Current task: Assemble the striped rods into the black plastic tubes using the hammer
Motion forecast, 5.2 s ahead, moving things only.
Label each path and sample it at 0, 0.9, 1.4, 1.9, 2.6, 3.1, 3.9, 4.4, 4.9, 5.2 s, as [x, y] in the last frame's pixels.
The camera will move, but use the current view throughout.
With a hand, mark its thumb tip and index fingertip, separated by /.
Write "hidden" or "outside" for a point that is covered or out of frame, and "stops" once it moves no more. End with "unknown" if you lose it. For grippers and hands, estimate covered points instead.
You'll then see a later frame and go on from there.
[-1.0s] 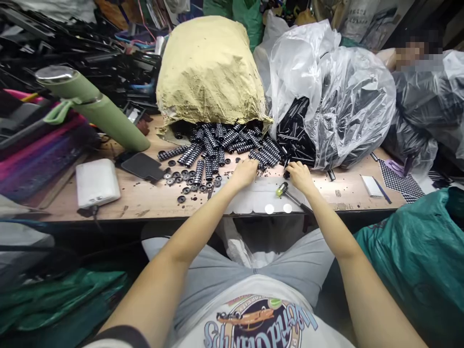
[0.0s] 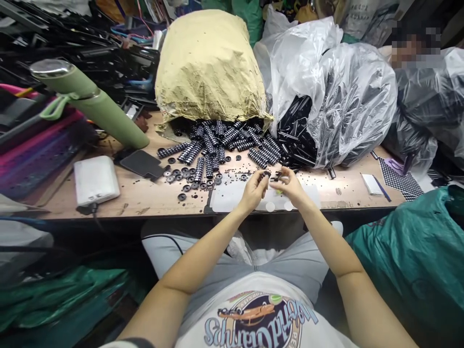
small hammer with green head: [296, 200] [296, 200] [299, 201] [299, 208] [269, 206] [294, 195] stops
striped rod: [262, 180] [264, 194] [268, 191] [268, 190] [258, 195] [273, 200] hidden hidden hidden hidden
black plastic tube: [275, 178] [267, 193] [271, 191] [271, 190] [258, 195] [273, 200] hidden hidden hidden hidden
striped rod: hidden hidden hidden hidden hidden hidden [256, 175] [260, 172] [255, 180] [245, 181]
black plastic tube: hidden hidden hidden hidden hidden hidden [284, 168] [270, 175] [265, 174] [266, 206]
black plastic tube: hidden hidden hidden hidden hidden hidden hidden [267, 190] [271, 199] [271, 199]
left hand: [270, 177]/[271, 174] [270, 177]/[273, 179] [264, 195]/[272, 187] [263, 194]/[272, 189] [277, 205]/[277, 188] [276, 201]/[279, 196] [263, 166]/[263, 166] [270, 175]/[265, 176] [260, 168]/[262, 169] [248, 164]/[253, 162]
right hand: [270, 182]/[277, 168] [263, 208]/[269, 173] [300, 199]/[304, 200] [300, 212]/[303, 213] [277, 213]/[279, 214] [296, 200]/[299, 202] [277, 173]/[279, 172] [265, 194]/[264, 163] [260, 191]/[264, 157] [267, 226]/[259, 190]

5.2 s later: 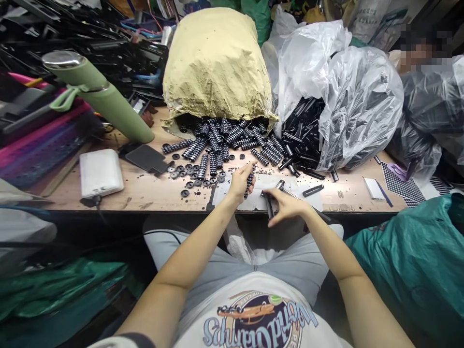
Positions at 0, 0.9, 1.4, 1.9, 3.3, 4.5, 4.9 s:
striped rod: [249, 181] [244, 194] [247, 190] [252, 196] [262, 252] hidden hidden
black plastic tube: [269, 206] [247, 193] [249, 190] [255, 196] [262, 252] hidden hidden
black plastic tube: [276, 201] [276, 201] [268, 192] [266, 191] [268, 196] [270, 201] [265, 193]
left hand: [253, 164]/[258, 162] [249, 179]/[253, 178] [244, 197]/[249, 187] [247, 199]/[253, 193] [263, 197]/[269, 196] unknown
right hand: [270, 226]/[262, 190] [239, 210]/[245, 173] [272, 191]/[270, 187] [295, 200]/[301, 199] [294, 189]/[296, 193] [261, 216]/[271, 183] [255, 215]/[267, 168]

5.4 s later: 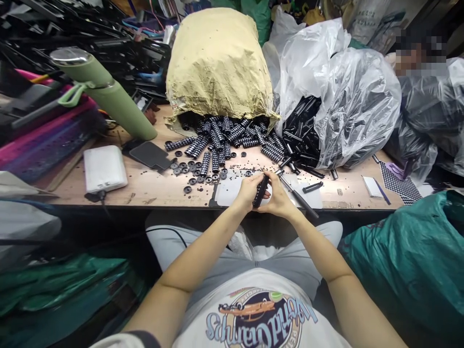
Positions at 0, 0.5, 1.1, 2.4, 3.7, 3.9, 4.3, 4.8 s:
small hammer with green head: [297, 196] [293, 193] [294, 198] [297, 195] [297, 195] [297, 195] [297, 195] [286, 201]
striped rod: hidden hidden hidden [256, 138] [260, 189] stops
black plastic tube: hidden hidden hidden [295, 143] [264, 188] stops
left hand: [265, 174]/[268, 178] [260, 195]/[267, 188] [266, 199]/[266, 186] [259, 145]/[259, 143] [264, 167]/[266, 175] [266, 167]/[268, 176] [261, 193]/[263, 182] [256, 193]/[263, 187]
right hand: [255, 207]/[263, 171] [283, 196]/[291, 185] [296, 206]/[293, 213] [292, 150]/[289, 150] [256, 208]/[264, 166] [256, 207]/[264, 169] [264, 200]/[269, 177] [291, 203]/[291, 207]

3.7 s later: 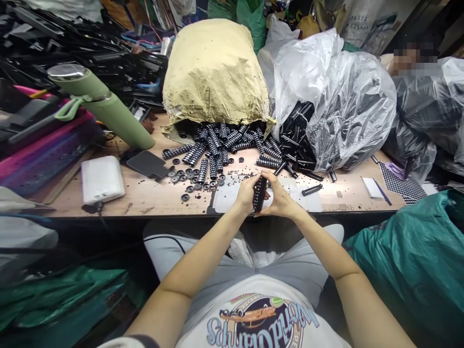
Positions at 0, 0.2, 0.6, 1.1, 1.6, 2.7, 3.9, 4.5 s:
small hammer with green head: [292, 202] [292, 202] [292, 202] [282, 207] [251, 212] [291, 199] [300, 204] [300, 204]
striped rod: hidden hidden hidden hidden hidden [270, 164] [263, 195] [263, 201]
left hand: [261, 172]/[264, 180] [263, 173]/[266, 181] [259, 199]/[261, 186] [254, 198]/[262, 192] [268, 209]/[264, 190] [282, 171]/[284, 175] [268, 175]/[269, 181] [269, 181]/[273, 190]
right hand: [254, 215]/[261, 172] [254, 213]/[261, 174] [262, 205]/[267, 182] [290, 207]/[290, 211] [264, 217]/[265, 220] [291, 196]/[297, 187] [256, 218]/[271, 173] [260, 217]/[269, 181]

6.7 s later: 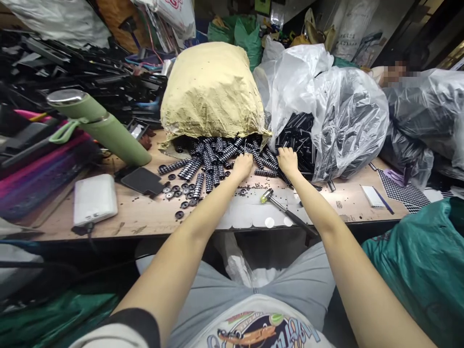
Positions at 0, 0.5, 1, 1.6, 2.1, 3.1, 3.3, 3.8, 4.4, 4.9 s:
small hammer with green head: [288, 213] [288, 213] [288, 213] [288, 213] [288, 213] [284, 225] [284, 218] [288, 212] stops
striped rod: [246, 155] [255, 181] [248, 192] [249, 207] [254, 212] [259, 208] [249, 215] [271, 219] hidden hidden
black plastic tube: [285, 150] [268, 187] [262, 193] [258, 208] [257, 212] [262, 208] [249, 215] [271, 219] hidden hidden
striped rod: hidden hidden hidden hidden hidden hidden hidden hidden [261, 185] [257, 197]
black plastic tube: hidden hidden hidden hidden hidden hidden hidden hidden [273, 175] [277, 191]
left hand: [250, 160]/[252, 158] [266, 182]/[263, 179] [262, 191]/[258, 193] [251, 186]/[258, 186] [260, 188]/[263, 196] [256, 214]/[264, 207] [268, 221]/[269, 206] [271, 212]/[274, 210] [269, 176]/[265, 181] [267, 195]/[267, 191]
right hand: [280, 156]/[279, 154] [273, 171]/[272, 170] [275, 174]/[262, 189] [252, 230]/[259, 184] [253, 230]/[255, 188] [292, 223]/[292, 229] [284, 223]/[282, 228] [288, 212]/[292, 216] [276, 189]/[277, 189] [270, 193]/[272, 186]

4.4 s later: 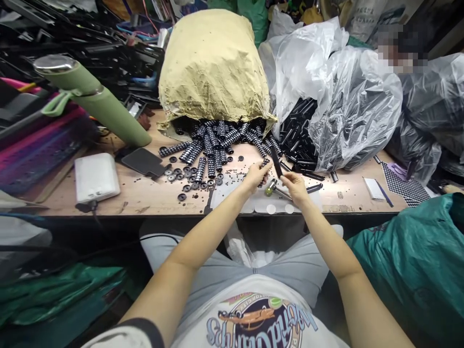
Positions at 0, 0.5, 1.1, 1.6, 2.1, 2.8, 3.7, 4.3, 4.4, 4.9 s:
striped rod: [263, 172] [259, 183] [259, 198] [256, 199] [258, 196] [247, 200] hidden hidden hidden hidden
black plastic tube: [276, 162] [280, 179] [264, 198] [259, 198] [261, 196] [247, 200] hidden hidden hidden hidden
striped rod: hidden hidden hidden hidden hidden hidden [259, 142] [257, 178] [255, 181] [254, 195]
black plastic tube: hidden hidden hidden hidden hidden hidden [297, 171] [267, 185] [267, 185] [260, 196]
left hand: [272, 163]/[267, 169] [270, 182]/[269, 179] [265, 180]/[267, 183] [262, 183]/[265, 185] [256, 199]/[260, 191] [270, 210]/[266, 192] [262, 152]/[267, 154] [271, 179]/[265, 181] [270, 179]/[264, 181] [258, 175]/[263, 179]
right hand: [279, 177]/[279, 177] [273, 180]/[274, 174] [254, 220]/[264, 175] [252, 215]/[260, 178] [283, 200]/[287, 196] [274, 205]/[270, 207] [294, 178]/[291, 178] [260, 195]/[270, 164] [258, 198]/[268, 165] [253, 218]/[260, 172]

